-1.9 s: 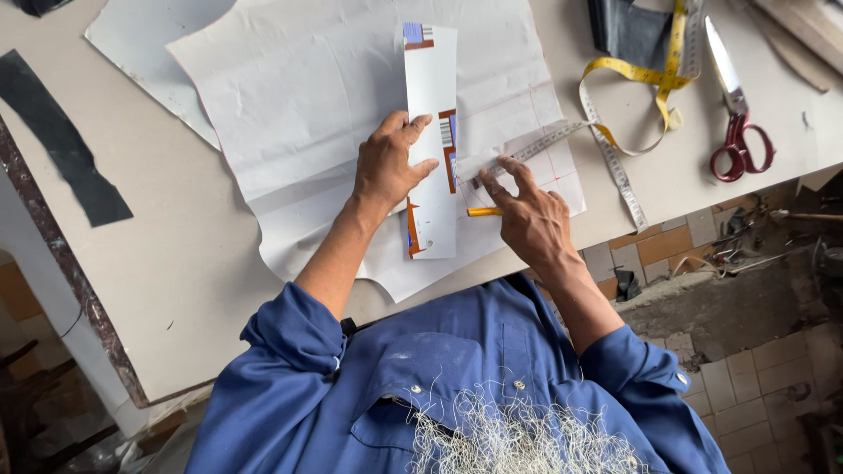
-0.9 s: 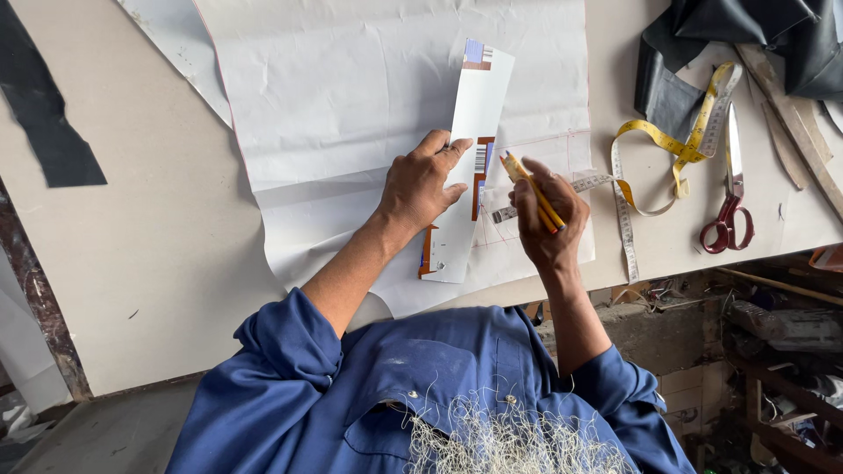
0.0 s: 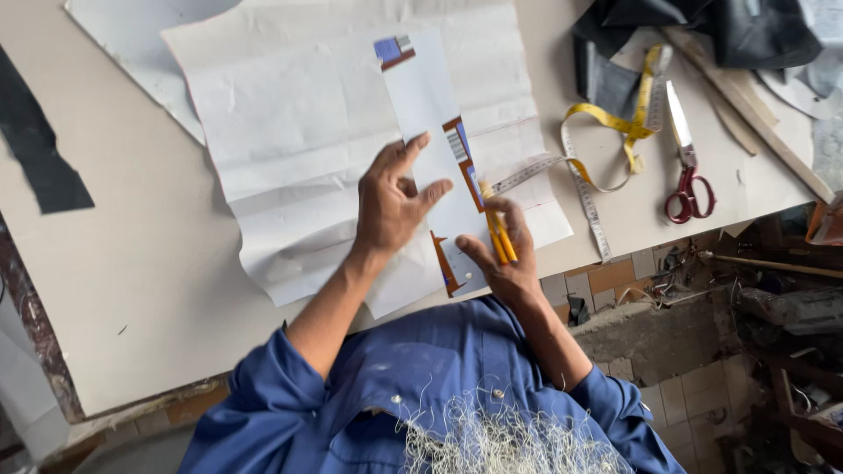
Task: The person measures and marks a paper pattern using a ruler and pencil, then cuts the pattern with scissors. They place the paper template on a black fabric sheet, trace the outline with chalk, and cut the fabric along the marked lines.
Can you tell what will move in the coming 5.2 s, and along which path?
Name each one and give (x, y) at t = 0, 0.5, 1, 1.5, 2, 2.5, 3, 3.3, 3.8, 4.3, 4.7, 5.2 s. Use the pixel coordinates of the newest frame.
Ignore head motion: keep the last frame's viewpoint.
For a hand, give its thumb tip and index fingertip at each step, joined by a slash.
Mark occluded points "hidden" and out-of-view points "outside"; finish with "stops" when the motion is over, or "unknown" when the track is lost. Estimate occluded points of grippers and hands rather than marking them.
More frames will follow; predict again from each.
white cardboard ruler strip: (432, 165) (703, 71) (718, 123) stops
yellow pencils: (498, 226) (731, 114) (775, 135) stops
yellow and white measuring tape: (609, 138) (609, 138) (590, 162) (649, 199) stops
red-handled scissors: (686, 165) (686, 165) (686, 165) (732, 198) (778, 182) (683, 246) (605, 250) (604, 252) (579, 246) (556, 245) (536, 240) (523, 196)
large white paper sheet: (362, 151) (362, 151) (394, 186) (431, 176) (441, 180) (456, 186) (474, 181) (478, 180) (475, 177) (467, 179) (461, 180) (452, 170)
left hand: (445, 186)/(421, 137) (492, 249)/(465, 210) (463, 250)/(437, 215) (455, 281)/(447, 250) (473, 255)/(451, 246) (508, 251)/(448, 235) (501, 250)/(469, 229) (499, 253)/(469, 230) (499, 252)/(467, 229) (497, 254)/(466, 232) (494, 256)/(461, 234) (492, 260)/(452, 242)
right hand: (466, 239)/(484, 207) (680, 147)/(756, 97) (616, 152)/(600, 155) (723, 216)/(742, 210) (778, 191)/(766, 198) (730, 259)/(734, 257) (632, 272)/(645, 266) (623, 274)/(645, 268) (594, 267)/(620, 263) (563, 265)/(593, 263) (538, 259)/(567, 255) (550, 189)/(569, 188)

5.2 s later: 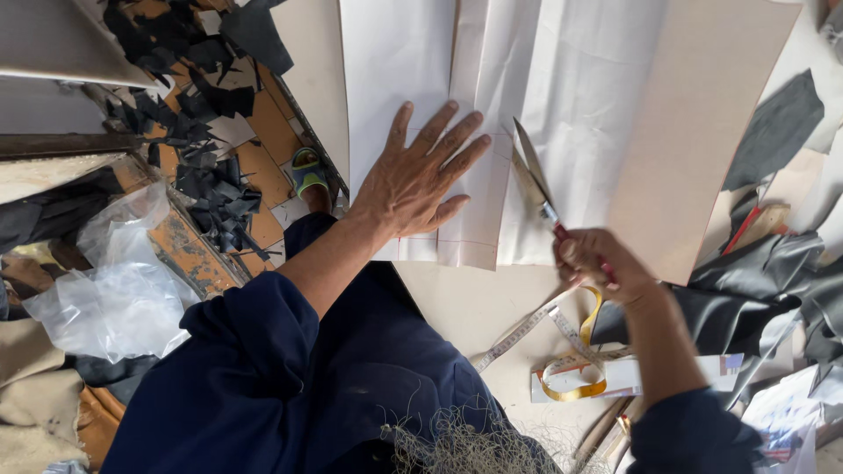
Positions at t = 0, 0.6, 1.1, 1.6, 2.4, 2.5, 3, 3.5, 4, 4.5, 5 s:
red-handled scissors: (553, 217) (581, 198) (569, 198) (566, 200) (558, 198) (550, 192) (548, 184) (503, 347) (471, 299) (457, 312) (453, 289)
large white paper sheet: (547, 132) (563, 115) (562, 129) (558, 133) (550, 136) (551, 136) (550, 136) (500, 113) (508, 105) (509, 118) (511, 130)
left hand: (469, 202)/(484, 146) (472, 208)/(471, 164) (471, 207)/(473, 167) (469, 210)/(470, 168) (467, 211)/(468, 171) (468, 209)/(465, 174) (468, 201)/(458, 173) (479, 173)/(502, 121) (484, 174)/(485, 132) (479, 173)/(494, 127) (486, 160)/(504, 129)
right hand: (567, 245)/(565, 265) (597, 239)/(604, 236) (577, 238)/(586, 235) (577, 239)/(582, 237) (567, 236)/(578, 235) (559, 233)/(583, 234) (558, 225)/(598, 230) (508, 381)/(507, 391) (463, 339)/(457, 350) (477, 354)/(452, 361) (442, 326)/(441, 332)

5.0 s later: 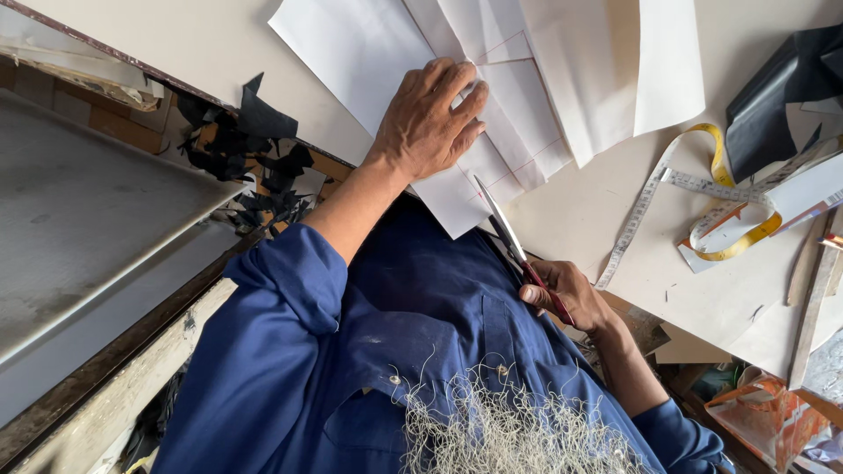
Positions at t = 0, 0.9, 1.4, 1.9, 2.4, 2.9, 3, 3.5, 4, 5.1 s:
red-handled scissors: (520, 257) (510, 238) (522, 221) (512, 227) (462, 238) (461, 207) (471, 205) (455, 220) (466, 208) (461, 308)
large white paper sheet: (487, 86) (489, 87) (522, 97) (538, 91) (517, 39) (579, 12) (581, 11) outside (578, 3) (642, 26)
left hand: (481, 126)/(479, 89) (458, 108)/(481, 90) (443, 99)/(508, 84) (459, 97)/(505, 83) (505, 81)/(510, 86) (541, 110)/(553, 114) (543, 101)/(553, 106) (537, 86)/(551, 114) (529, 86)/(559, 121) (521, 91)/(553, 88)
right hand: (524, 297)/(532, 300) (506, 281)/(534, 288) (513, 260)/(541, 269) (496, 247)/(520, 262) (476, 268)/(463, 292) (436, 243)/(414, 262) (443, 247)/(419, 270) (440, 232)/(426, 260) (457, 223)/(440, 252) (445, 338)/(442, 339)

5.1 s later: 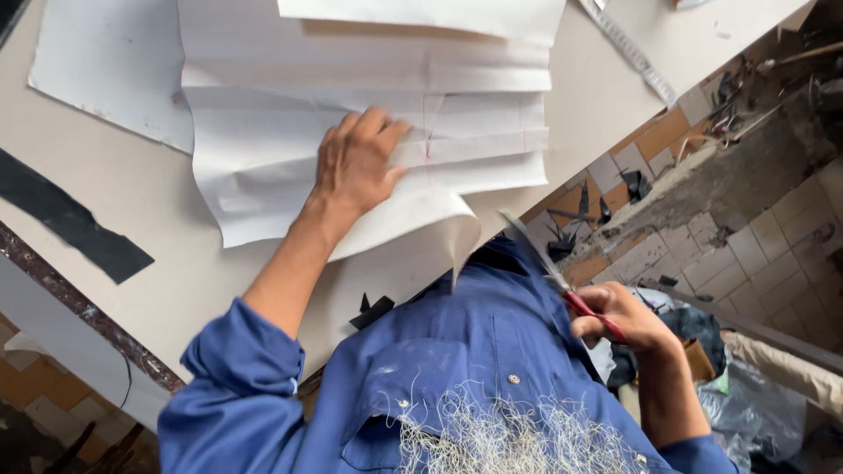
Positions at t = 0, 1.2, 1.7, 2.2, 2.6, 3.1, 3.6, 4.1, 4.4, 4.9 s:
red-handled scissors: (560, 283) (572, 86) stops
large white paper sheet: (362, 118) outside stops
small creased paper template: (487, 138) (435, 153) (423, 153) (430, 147) (439, 142) outside outside outside (392, 39) outside
large black leather sheet: hidden outside outside outside outside outside outside outside outside (460, 85)
left hand: (394, 167)/(403, 141) (421, 188)/(388, 201) (381, 189)/(350, 192) (459, 173)/(420, 129) (350, 164)/(301, 131) (457, 60)/(455, 48) (602, 45)/outside (641, 71)/(609, 30) (545, 135)/(533, 114) (324, 188)/(273, 179)
right hand: (566, 325)/(572, 320) (467, 154)/(463, 101) (472, 142)/(471, 77) (473, 144)/(467, 108) (496, 114)/(504, 64) outside outside outside (539, 20)/outside outside

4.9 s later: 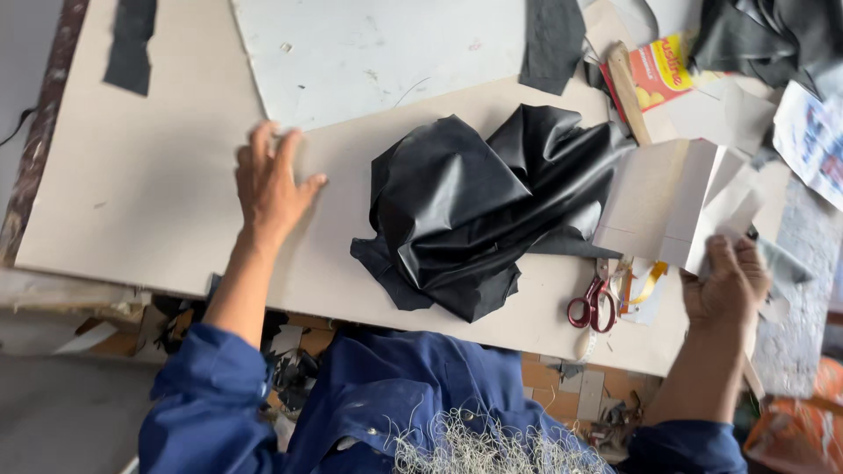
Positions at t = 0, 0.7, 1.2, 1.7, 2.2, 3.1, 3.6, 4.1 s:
small creased paper template: (674, 204) (632, 167) (636, 169) (641, 171) (607, 288) (615, 208) (648, 172) (659, 144)
large black leather sheet: (474, 204) (487, 185) (436, 190) (332, 201) (372, 247) (366, 210) (393, 168) (385, 116)
left hand: (322, 179)/(297, 136) (401, 196)/(386, 194) unknown
right hand: (717, 239)/(725, 233) (571, 217)/(597, 201) unknown

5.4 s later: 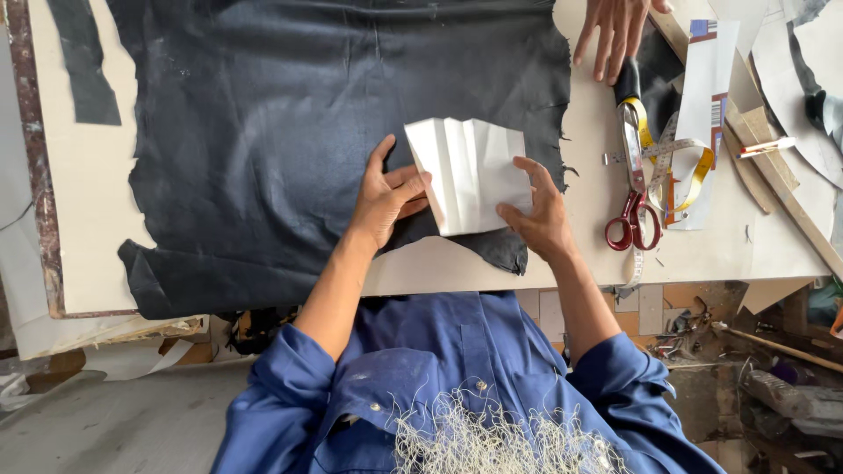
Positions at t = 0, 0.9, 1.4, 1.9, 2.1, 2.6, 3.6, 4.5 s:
small creased paper template: (468, 175) (454, 160) (455, 180) (465, 168) (472, 176) (470, 175) (465, 169) (483, 170)
left hand: (424, 170)/(390, 137) (484, 211)/(481, 152) (452, 205)/(480, 184) (468, 227)/(505, 185) (474, 232)/(513, 191) (473, 229)/(508, 192) (468, 229)/(505, 190) (493, 222)/(514, 175)
right hand: (497, 205)/(516, 151) (539, 236)/(540, 226) (549, 250)/(551, 240) (524, 249)/(523, 237) (523, 246)/(527, 244) (517, 230)/(531, 232) (665, 210)/(661, 200) (687, 197)/(695, 198)

